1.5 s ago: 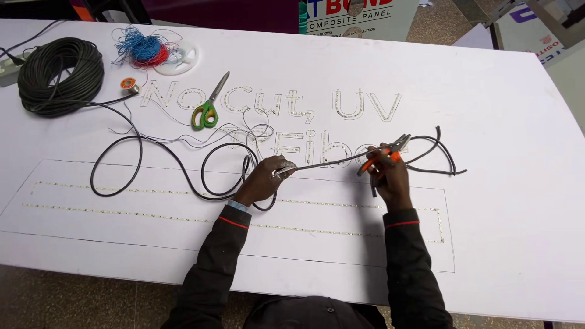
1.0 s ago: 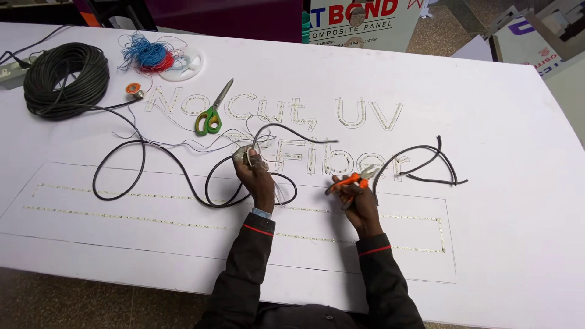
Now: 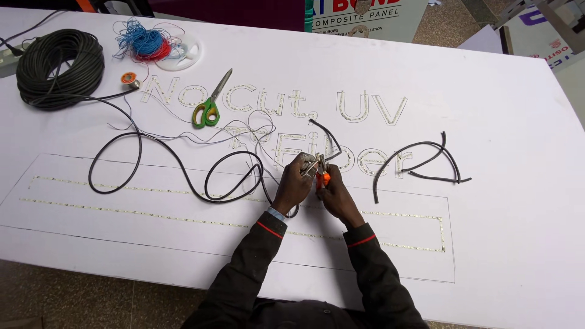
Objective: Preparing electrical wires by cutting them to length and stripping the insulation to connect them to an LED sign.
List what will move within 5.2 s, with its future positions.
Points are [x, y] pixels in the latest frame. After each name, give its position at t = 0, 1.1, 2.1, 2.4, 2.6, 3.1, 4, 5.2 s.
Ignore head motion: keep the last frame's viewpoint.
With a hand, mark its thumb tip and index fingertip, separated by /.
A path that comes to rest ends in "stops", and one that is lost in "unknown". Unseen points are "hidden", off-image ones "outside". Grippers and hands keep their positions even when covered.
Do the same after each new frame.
orange-handled pliers: [323, 174] [321, 177] [385, 180] [338, 194] [326, 199] [327, 211] [363, 177] [375, 176]
long black cable: [227, 199] [226, 201] [222, 199] [220, 200] [219, 201] [219, 200] [229, 193] [250, 152]
thin grey inner wires: [224, 134] [219, 140] [221, 142] [218, 143] [217, 145] [218, 145] [248, 135] [216, 142]
black cable sheath offcut: hidden [335, 146] [409, 144] stops
left hand: [315, 164]/[316, 166] [314, 167]/[313, 170] [301, 171]/[302, 172] [312, 175]/[311, 175] [311, 178]/[312, 179] [308, 190]/[308, 192] [190, 118]/[192, 116] [74, 48]/[81, 47]
right hand: [319, 193]/[321, 175] [309, 182]/[315, 183] [371, 192]/[375, 170] [333, 210]/[330, 187] [320, 214]/[315, 207] [323, 223]/[322, 225] [348, 183]/[355, 180] [364, 179]/[363, 180]

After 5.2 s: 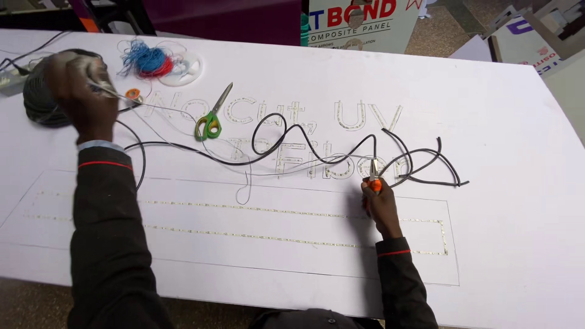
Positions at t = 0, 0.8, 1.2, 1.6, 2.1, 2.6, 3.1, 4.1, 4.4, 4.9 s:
orange-handled pliers: [375, 181] [315, 189] [267, 172] [384, 238] [387, 202] [349, 182] [305, 184] [328, 148] [397, 152] [311, 187]
long black cable: [251, 161] [243, 161] [222, 158] [202, 173] [222, 206] [223, 210] [226, 209] [231, 212] [223, 201] [215, 203]
thin grey inner wires: [219, 151] [215, 173] [197, 155] [161, 142] [181, 176] stops
black cable sheath offcut: hidden hidden hidden hidden hidden hidden [321, 150] [352, 127] [413, 144] [422, 158]
left hand: [85, 63]/[92, 63] [294, 150]/[300, 158] [239, 126]/[246, 124] [122, 111]/[121, 111] [287, 172]/[289, 170] [294, 170]/[294, 177] [292, 174]/[290, 184] [316, 182]/[314, 192] [280, 160]/[282, 167] [287, 181]/[289, 182]
right hand: [363, 185]/[363, 185] [307, 202]/[313, 192] [272, 194]/[271, 182] [381, 248]/[374, 234] [375, 205]/[372, 202] [340, 198]/[343, 179] [303, 205]/[305, 185] [323, 154]/[330, 149] [385, 149]/[392, 143] [316, 196]/[309, 183]

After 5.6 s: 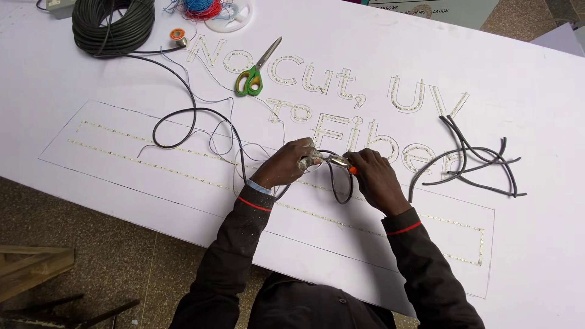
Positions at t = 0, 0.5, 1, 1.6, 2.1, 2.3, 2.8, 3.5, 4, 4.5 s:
orange-handled pliers: [347, 166] [343, 168] [366, 151] [462, 158] [488, 181] [497, 188] [377, 155] [338, 148] [295, 129] [450, 266]
long black cable: [242, 164] [244, 165] [244, 167] [286, 147] [288, 150] [288, 149] [314, 130] [311, 151] [280, 145] [267, 132]
thin grey inner wires: [221, 137] [218, 138] [216, 142] [269, 111] [253, 105] [252, 96] [248, 103] [250, 106] [233, 92] [201, 94]
left hand: [320, 160]/[314, 166] [321, 162]/[319, 162] [305, 137]/[298, 141] [239, 73]/[221, 87] [121, 22]/[119, 41] [84, 31]/[80, 53] [318, 155]/[330, 159] [291, 97]/[309, 95] [259, 61]/[262, 63] [129, 52]/[136, 49]
right hand: [356, 173]/[347, 161] [354, 176]/[348, 165] [363, 158]/[369, 148] [453, 153]/[461, 150] [477, 174]/[479, 175] [483, 179]/[483, 179] [365, 157]/[371, 153] [338, 159]/[344, 150] [302, 152]/[303, 135] [440, 269]/[431, 256]

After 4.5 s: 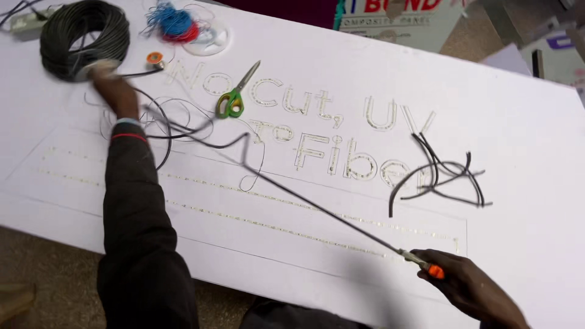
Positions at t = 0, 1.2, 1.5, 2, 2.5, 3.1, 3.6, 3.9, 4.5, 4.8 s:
orange-handled pliers: [428, 267] [345, 205] [316, 208] [275, 221] [231, 201] [252, 200] [338, 197] [401, 173] [441, 204] [480, 221]
long black cable: [245, 151] [257, 192] [237, 175] [241, 175] [232, 173] [237, 176] [265, 169] [292, 181] [299, 185] [307, 187]
thin grey inner wires: [174, 114] [189, 133] [203, 144] [203, 144] [203, 144] [203, 144] [203, 144] [203, 144] [215, 152] [218, 152]
black cable sheath offcut: hidden hidden hidden hidden hidden hidden hidden hidden [368, 151] [382, 150]
left hand: [96, 76]/[104, 73] [215, 157]/[223, 171] [284, 181]/[283, 173] [278, 178]/[282, 177] [279, 186]/[277, 184] [283, 191]/[281, 195] [322, 177]/[319, 185] [356, 158]/[358, 170] [359, 180]/[361, 187] [384, 183]/[383, 191]
right hand: [419, 271]/[410, 259] [341, 204]/[343, 191] [332, 200]/[338, 184] [328, 214]/[339, 190] [286, 206]/[287, 188] [288, 203]/[293, 194] [335, 184]/[339, 179] [357, 167]/[361, 161] [366, 194]/[365, 175] [369, 201]/[378, 187]

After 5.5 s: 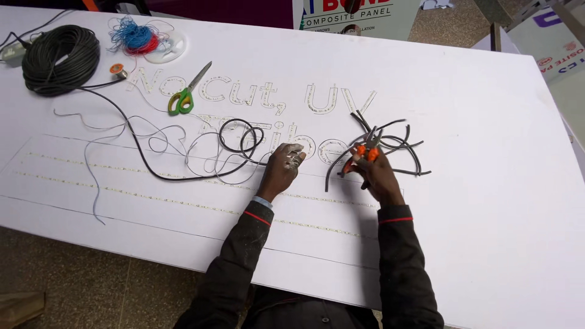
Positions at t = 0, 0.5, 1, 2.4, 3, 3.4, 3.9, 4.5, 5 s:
orange-handled pliers: [366, 153] [286, 168] [200, 162] outside stops
long black cable: [239, 160] [238, 162] [222, 167] [165, 162] [110, 151] [102, 145] [128, 152] [119, 149] [120, 148]
thin grey inner wires: [192, 151] [199, 154] [203, 157] [211, 143] [214, 145] [235, 160] [238, 164] [241, 165] [240, 160]
black cable sheath offcut: [384, 126] [394, 133] stops
left hand: [304, 154]/[302, 149] [266, 166]/[268, 166] [236, 179]/[247, 181] [185, 168]/[189, 166] [153, 166]/[153, 157] [143, 154]/[137, 155] [168, 171]/[167, 175] [169, 170]/[162, 166] [167, 165]/[157, 157]
right hand: [350, 154]/[358, 141] [306, 176]/[304, 167] [268, 187]/[265, 172] [187, 171]/[189, 156] [174, 160]/[172, 162] [183, 161]/[181, 161] [162, 174]/[169, 170] [174, 164]/[180, 174] [163, 177]/[173, 191]

